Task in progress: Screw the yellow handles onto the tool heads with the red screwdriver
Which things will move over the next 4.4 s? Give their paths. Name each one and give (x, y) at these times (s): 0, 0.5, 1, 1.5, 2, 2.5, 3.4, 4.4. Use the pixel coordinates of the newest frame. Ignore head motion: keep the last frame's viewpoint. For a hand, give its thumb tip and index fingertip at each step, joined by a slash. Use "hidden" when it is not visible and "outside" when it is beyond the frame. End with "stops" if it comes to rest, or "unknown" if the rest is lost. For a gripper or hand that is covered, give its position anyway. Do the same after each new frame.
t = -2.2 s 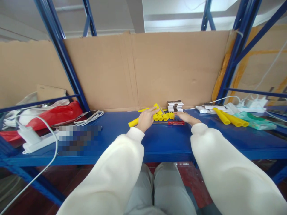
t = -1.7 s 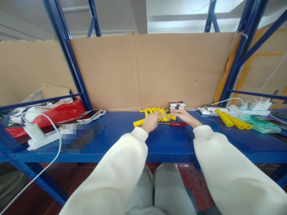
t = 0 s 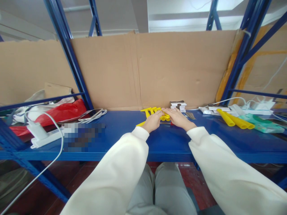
yellow scraper handle: (150, 120) (150, 120) (151, 120) (159, 116) (163, 115) (171, 111) (139, 113) (140, 113)
small yellow clamp plate: (174, 110) (178, 108) (172, 115) (173, 116) stops
left hand: (158, 119)/(166, 115) (158, 118)/(166, 115) (159, 118)/(166, 115) (160, 120)/(164, 107) (160, 121)/(164, 108) (159, 118)/(163, 110) (141, 113)/(140, 113) (147, 118)/(146, 116)
right hand: (170, 116)/(160, 110) (176, 108)/(175, 107) (174, 113)/(173, 111) (165, 113)/(163, 112) (170, 113)/(168, 109) (180, 107)/(181, 104) (176, 107)/(177, 105) (173, 109)/(173, 108)

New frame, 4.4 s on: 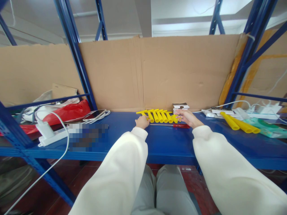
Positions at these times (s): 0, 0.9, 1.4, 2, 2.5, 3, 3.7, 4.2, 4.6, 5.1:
yellow scraper handle: (229, 121) (229, 121) (229, 121) (218, 117) (215, 116) (214, 114) (214, 114) (216, 112) (204, 95) (165, 107)
black and white card sleeve: hidden hidden hidden hidden hidden hidden hidden hidden (217, 85) (161, 96)
left hand: (149, 120)/(149, 118) (149, 121)/(148, 118) (152, 119)/(151, 115) (150, 117)/(151, 113) (150, 117)/(152, 113) (150, 117)/(152, 114) (150, 117)/(153, 114) (149, 117)/(153, 114) (151, 117)/(154, 114) (154, 113)/(150, 105)
right hand: (175, 111)/(175, 110) (175, 112)/(175, 110) (196, 114)/(200, 109) (212, 120)/(222, 115) (205, 118)/(205, 113) (210, 114)/(210, 110) (214, 113)/(210, 111) (209, 111)/(209, 109) (191, 106)/(196, 104) (167, 118)/(168, 114)

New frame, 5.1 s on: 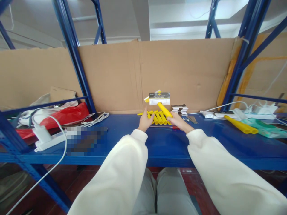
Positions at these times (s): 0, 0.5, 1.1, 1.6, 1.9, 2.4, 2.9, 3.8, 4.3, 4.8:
yellow scraper handle: (164, 109) (163, 113) (163, 115) (167, 118) (166, 120) (161, 122) (157, 120) (146, 116) (148, 116) (149, 116)
black and white card sleeve: (160, 99) (158, 104) (157, 106) (165, 110) (161, 116) (157, 114) (156, 114) (167, 113) (177, 107) (178, 107)
left hand: (153, 115)/(149, 107) (149, 110)/(148, 109) (155, 112)/(153, 113) (162, 114)/(160, 113) (162, 115)/(161, 115) (156, 109)/(154, 111) (146, 106)/(151, 108) (148, 113)/(146, 112) (151, 115)/(148, 110) (152, 115)/(149, 111)
right hand: (167, 120)/(167, 116) (167, 124)/(167, 121) (166, 124)/(168, 121) (164, 124)/(166, 121) (163, 126)/(164, 123) (162, 118)/(163, 119) (162, 117)/(163, 119) (171, 110)/(175, 110) (181, 104)/(184, 103) (181, 109)/(184, 105)

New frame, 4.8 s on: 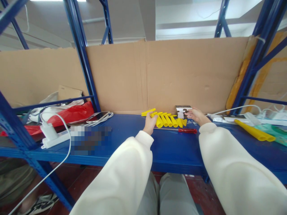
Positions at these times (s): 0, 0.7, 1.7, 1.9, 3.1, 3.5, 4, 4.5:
yellow scraper handle: (154, 117) (155, 121) (154, 123) (154, 123) (155, 125) stops
red screwdriver: (180, 130) (180, 130) (181, 123) (182, 121) (185, 121) (185, 121) (185, 123) (185, 123)
left hand: (157, 115)/(153, 111) (159, 115)/(156, 112) (160, 120)/(158, 118) (159, 120)/(157, 118) (159, 123)/(160, 121) stops
right hand: (187, 111)/(190, 106) (178, 120)/(181, 122) (183, 125)/(185, 123) (186, 124)/(187, 121) (190, 123)/(189, 121) (190, 123)/(188, 121) (190, 125)/(188, 123) (189, 125)/(189, 124)

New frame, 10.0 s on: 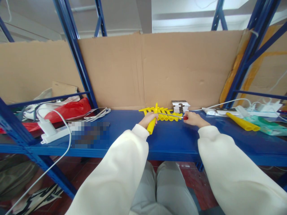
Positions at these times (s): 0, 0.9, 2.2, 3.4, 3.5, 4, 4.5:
yellow scraper handle: (153, 119) (153, 120) (150, 118) (149, 117) (149, 117) (151, 117) (174, 115)
red screwdriver: (179, 117) (179, 118) (177, 117) (177, 119) (177, 120) (175, 124) (183, 126)
left hand: (158, 118)/(158, 116) (158, 118)/(158, 116) (153, 114)/(152, 112) (153, 113)/(151, 110) (152, 113)/(151, 111) (154, 114)/(153, 111) (178, 111)/(176, 107)
right hand: (185, 120)/(184, 120) (185, 120)/(184, 119) (181, 120)/(182, 120) (182, 123)/(182, 122) (182, 124)/(182, 123) (178, 126)/(179, 124) (175, 112)/(176, 113)

